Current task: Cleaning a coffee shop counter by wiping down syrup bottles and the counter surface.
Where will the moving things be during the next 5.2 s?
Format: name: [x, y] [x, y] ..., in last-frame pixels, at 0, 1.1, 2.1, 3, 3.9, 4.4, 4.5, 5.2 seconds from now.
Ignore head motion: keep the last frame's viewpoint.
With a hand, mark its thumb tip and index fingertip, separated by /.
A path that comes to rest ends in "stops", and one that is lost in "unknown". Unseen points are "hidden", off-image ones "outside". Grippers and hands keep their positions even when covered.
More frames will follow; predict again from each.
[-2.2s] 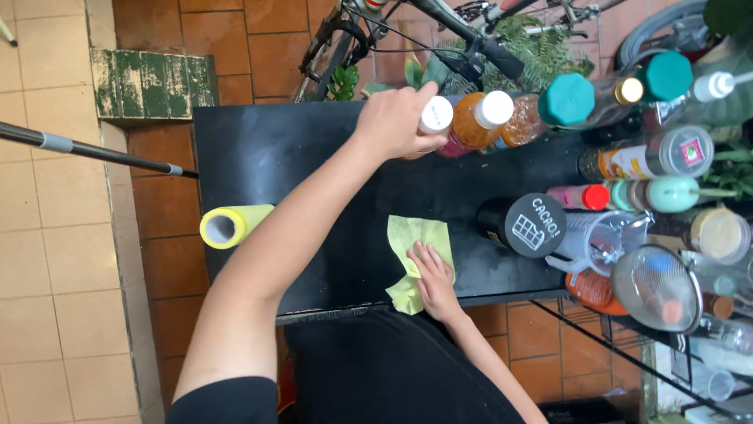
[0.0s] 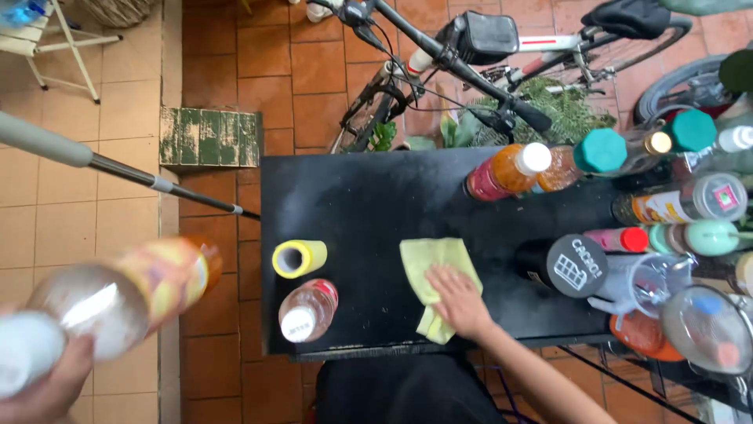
yellow cleaning cloth: [435, 280] [448, 282] [498, 298] [451, 216] [411, 220] [442, 183] [407, 226] [412, 264]
white-capped orange syrup bottle with pink label: [506, 172] [506, 172] [511, 183] [404, 321] [405, 324] [407, 326] [405, 328] [390, 369]
right hand: [432, 305]/[427, 272] [448, 304]/[452, 271] [493, 319]/[504, 287] [449, 232]/[443, 203] [410, 243]/[407, 208] [420, 205]/[432, 173] [409, 248]/[397, 216] [412, 294]/[394, 263]

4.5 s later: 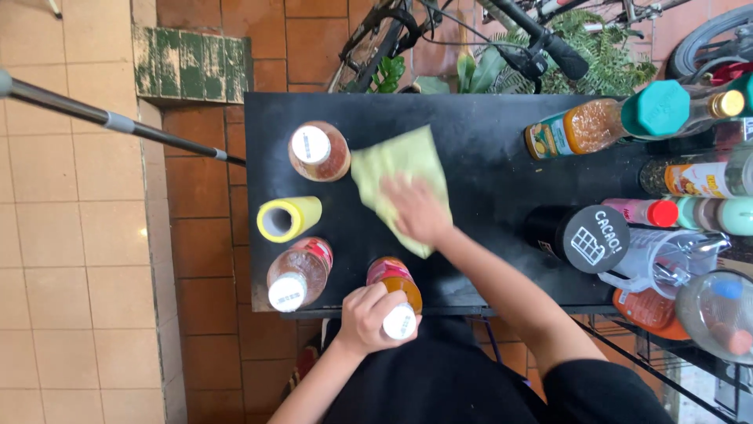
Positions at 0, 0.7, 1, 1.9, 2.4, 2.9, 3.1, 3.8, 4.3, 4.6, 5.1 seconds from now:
yellow cleaning cloth: [402, 188] [405, 229] [437, 243] [436, 252] stops
white-capped orange syrup bottle with pink label: [394, 294] [375, 337] [340, 280] [257, 141] [251, 138] stops
teal-capped bottle of orange-brown syrup: [598, 124] [598, 124] [598, 124] [598, 124] [598, 124] [598, 124] [599, 108] [445, 360] [102, 294] [192, 217] [229, 216]
left hand: [417, 316]/[402, 298] [380, 373]/[366, 349] unknown
right hand: [402, 214]/[389, 179] [403, 262]/[384, 230] [431, 269]/[411, 244] [417, 275]/[405, 248] [422, 280]/[415, 253] [614, 127]/[700, 124] [620, 102]/[677, 91] [472, 397]/[448, 314] [322, 311]/[309, 265] [435, 264]/[439, 248] [644, 166]/[716, 152]

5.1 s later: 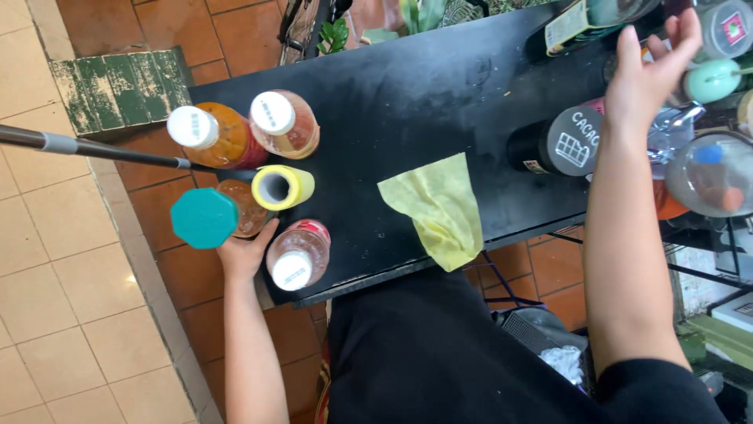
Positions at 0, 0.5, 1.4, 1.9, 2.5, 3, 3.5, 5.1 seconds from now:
gold-capped glass bottle: [585, 21] outside [540, 223] [274, 340] [233, 269] [241, 270] [247, 264] [268, 273]
left hand: [274, 222]/[241, 201] [293, 246]/[250, 231] [392, 388]/[330, 316] [271, 381]/[225, 356] [266, 276]/[222, 265] [289, 276]/[243, 252] [297, 263]/[266, 253] [284, 266]/[250, 271]
right hand: [619, 49]/[682, 14] [584, 2]/outside [490, 313]/[452, 226] outside/[265, 363] [397, 311]/[380, 289] [590, 122]/[596, 94] outside unknown

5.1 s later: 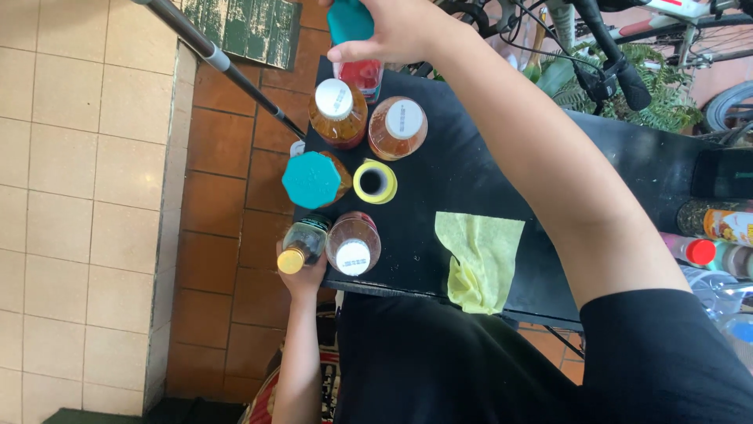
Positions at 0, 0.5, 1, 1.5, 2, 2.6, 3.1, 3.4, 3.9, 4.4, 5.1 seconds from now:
gold-capped glass bottle: [304, 240] [302, 236] [304, 242] [311, 249] [328, 253] stops
clear-lidded jar with orange label and pink sticker: [720, 223] [720, 223] [720, 223] [720, 223] [720, 223] [736, 216] outside [534, 82] [425, 66] [503, 95] [503, 95]
clear square bottle with white pump: [725, 173] [725, 173] [725, 173] [725, 173] [725, 173] [725, 173] [725, 173] [725, 173] [725, 173] [725, 173] outside
left hand: [327, 244]/[296, 233] [327, 242]/[295, 228] [326, 243]/[296, 231] [323, 256]/[302, 236] [499, 334]/[497, 333] [596, 322]/[612, 299] [553, 317]/[565, 295] [490, 312]/[497, 284] [438, 307]/[434, 276] [490, 308]/[498, 299] [504, 302]/[506, 293]

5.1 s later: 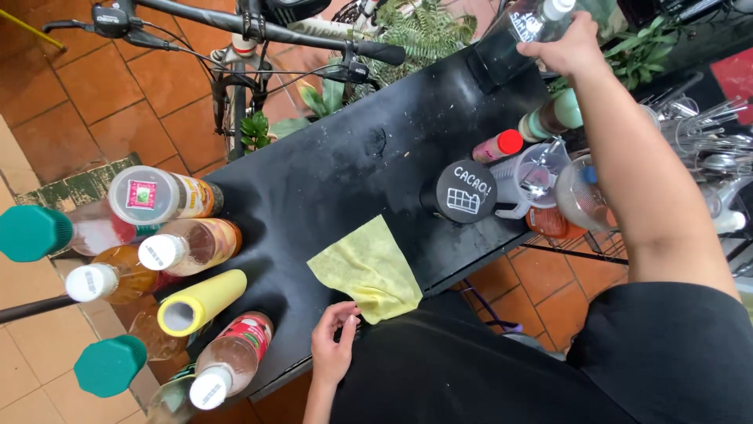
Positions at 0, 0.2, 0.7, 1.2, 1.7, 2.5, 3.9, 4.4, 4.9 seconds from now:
yellow cleaning cloth: [369, 269] [369, 269] [369, 269] [369, 269] [369, 269] [369, 269] [369, 269] [369, 269] [351, 268]
black canister marked CACAO: [460, 192] [460, 192] [460, 192] [449, 211] [521, 342] [521, 383] [361, 362] [316, 375] outside
clear square bottle with white pump: [515, 41] [514, 40] [497, 62] stops
left hand: [353, 316]/[353, 305] [351, 315]/[352, 306] [353, 319]/[354, 309] [360, 333]/[362, 322] [376, 355]/[382, 343] [378, 362]/[383, 353] [376, 385]/[351, 320] [332, 401]/[275, 366] outside
right hand: [524, 48]/[580, 10] [526, 44]/[568, 10] [449, 239]/[433, 170] [442, 249]/[447, 187] [505, 378]/[562, 336] [500, 394]/[556, 389] [395, 418]/[372, 346] [329, 305]/[315, 287] [314, 316]/[302, 298]

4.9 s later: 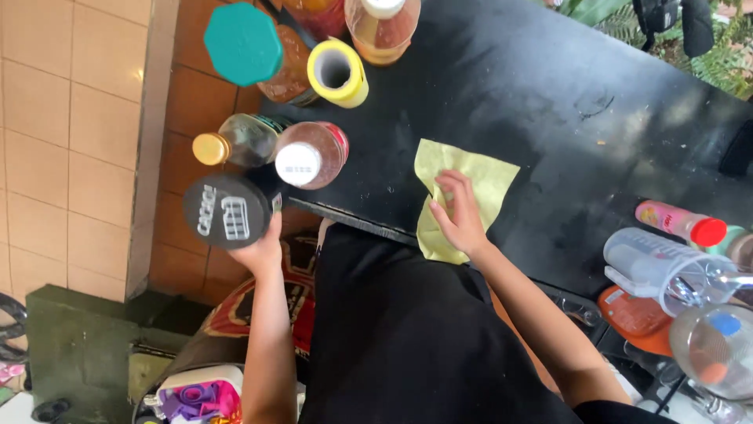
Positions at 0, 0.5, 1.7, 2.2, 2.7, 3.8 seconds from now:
yellow cleaning cloth: [462, 194] [461, 203] [492, 225] stops
black canister marked CACAO: [233, 210] [241, 193] [258, 209] stops
small pink shaker with red cap: [680, 223] [680, 223] [694, 255] [640, 188] [381, 79] [353, 66]
left hand: [279, 216]/[241, 209] [291, 204]/[244, 188] [382, 247]/[386, 241] [377, 243]/[380, 236] [349, 239]/[352, 232] [345, 236]/[349, 229]
right hand: [431, 206]/[436, 183] [415, 219]/[431, 183] [672, 222]/[690, 215] [630, 191]/[670, 188] [351, 105]/[385, 22] [308, 97]/outside

